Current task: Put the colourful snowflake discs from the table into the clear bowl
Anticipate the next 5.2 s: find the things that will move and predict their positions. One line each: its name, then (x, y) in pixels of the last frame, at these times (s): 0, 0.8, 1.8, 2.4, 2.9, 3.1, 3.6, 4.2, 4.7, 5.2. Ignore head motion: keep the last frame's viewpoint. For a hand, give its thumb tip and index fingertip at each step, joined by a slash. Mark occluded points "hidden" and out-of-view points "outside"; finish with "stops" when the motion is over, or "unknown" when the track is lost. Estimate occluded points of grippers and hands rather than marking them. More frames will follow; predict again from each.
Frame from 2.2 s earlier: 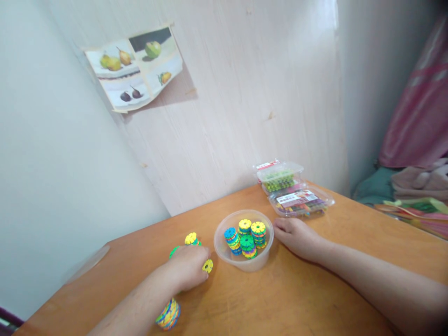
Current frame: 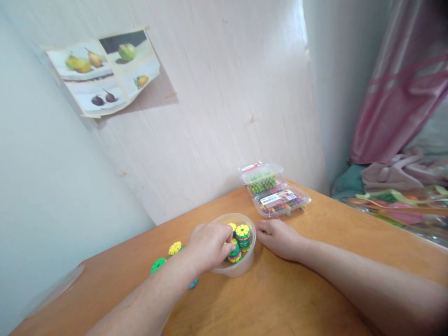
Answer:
blue snowflake disc: (193, 283) (191, 281) (217, 238) (231, 244) stops
light green snowflake disc: hidden hidden (190, 280) (190, 280) (190, 280) (190, 280) (193, 280) (197, 291) (196, 240) (227, 239)
left hand: (232, 245)/(227, 246) (184, 295)/(195, 279) (218, 247)/(219, 242) (189, 253)/(190, 254) (181, 291)/(192, 283) (183, 287)/(188, 282) (186, 285)/(194, 279) (192, 292)/(190, 285) (195, 243)/(187, 248) (221, 243)/(223, 242)

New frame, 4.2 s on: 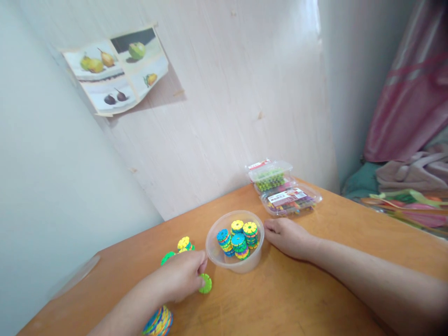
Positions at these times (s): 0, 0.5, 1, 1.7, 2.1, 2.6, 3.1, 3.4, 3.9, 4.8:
light green snowflake disc: (205, 284) (204, 235) (234, 235) (236, 239) (238, 236) stops
clear plastic bowl: (235, 243) (235, 243) (235, 243) (235, 243) (235, 243) (235, 243) (235, 243) (230, 243) (220, 246) (214, 248)
left hand: (201, 284)/(199, 278) (204, 238)/(196, 242) (229, 239)/(231, 238) (231, 242)/(238, 246) (157, 233)/(162, 236) (142, 263)/(148, 269) (149, 262)/(156, 268) (150, 262)/(158, 268) (152, 261)/(160, 267) (155, 259)/(160, 272)
right hand: (265, 232)/(273, 240) (266, 231)/(274, 240) (264, 231)/(271, 240) (264, 232)/(270, 241) (266, 231)/(273, 240) (271, 227)/(266, 221) (266, 240)/(257, 229) (253, 253)/(248, 243) (222, 267)/(230, 265) (218, 234)/(213, 246)

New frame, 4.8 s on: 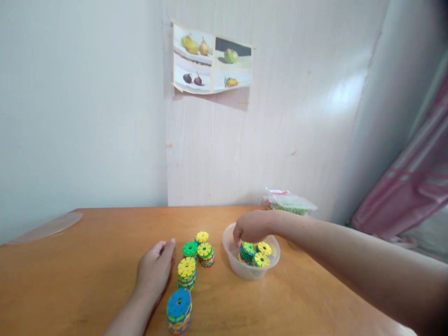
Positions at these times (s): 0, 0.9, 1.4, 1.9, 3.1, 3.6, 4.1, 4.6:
yellow snowflake disc: (204, 249) (204, 249) (204, 249) (204, 249) (241, 238) (249, 248) stops
green snowflake disc: hidden hidden hidden hidden (205, 250) (205, 250) (205, 249) (213, 239)
right hand: (250, 239)/(240, 250) (242, 261)/(242, 262) (243, 250)/(241, 252) (215, 241)/(212, 236) (243, 245)/(238, 234) (244, 239)/(239, 229) (204, 263)/(206, 241) (216, 249)/(212, 234)

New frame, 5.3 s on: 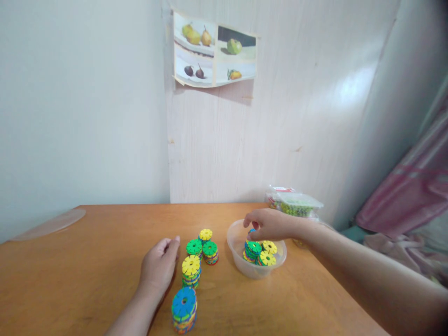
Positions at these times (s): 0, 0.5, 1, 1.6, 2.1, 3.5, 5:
green snowflake disc: (210, 247) (209, 247) (212, 241) (254, 245) (254, 244) (253, 248) hidden
yellow snowflake disc: (206, 234) (206, 234) (206, 234) (206, 234) (206, 234) (204, 234) (247, 258)
right hand: (251, 240)/(246, 229) (210, 255)/(211, 236) (214, 251)/(212, 236) (260, 247)/(252, 238) (254, 251)/(250, 243) (203, 245)/(204, 232) (251, 266)/(240, 257)

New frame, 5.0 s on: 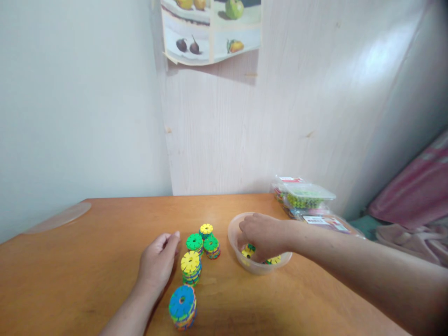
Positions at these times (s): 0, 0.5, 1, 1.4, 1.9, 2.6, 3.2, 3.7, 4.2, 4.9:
yellow snowflake disc: (247, 253) (247, 253) (247, 253) (247, 253) (247, 253) (247, 253) (247, 253) (248, 243) (250, 233) (261, 237)
right hand: (253, 261)/(242, 251) (250, 246)/(245, 244) (246, 253)/(246, 245) (244, 253)/(246, 248) (245, 256)/(246, 250) (246, 252)/(246, 248) (245, 249)/(247, 247) (248, 257)/(247, 251) (254, 226)/(255, 228) (268, 231)/(266, 232)

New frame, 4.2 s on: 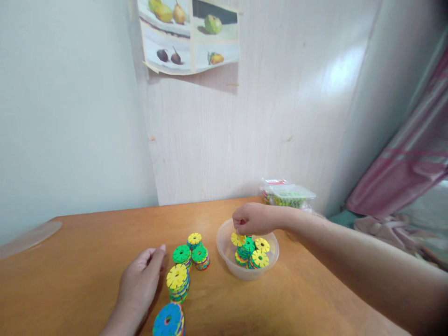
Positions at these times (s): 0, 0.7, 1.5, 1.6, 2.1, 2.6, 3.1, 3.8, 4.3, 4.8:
yellow snowflake disc: (238, 239) (250, 242) (246, 241) (246, 241) (242, 243) (241, 245) (243, 243) hidden hidden hidden
right hand: (243, 231)/(243, 233) (257, 235)/(254, 236) (251, 245)/(248, 240) (251, 246)/(248, 240) (247, 248)/(244, 241) (244, 249)/(241, 240) (245, 246)/(242, 239) (237, 266)/(236, 260) (240, 267)/(238, 261) (236, 263)/(236, 257)

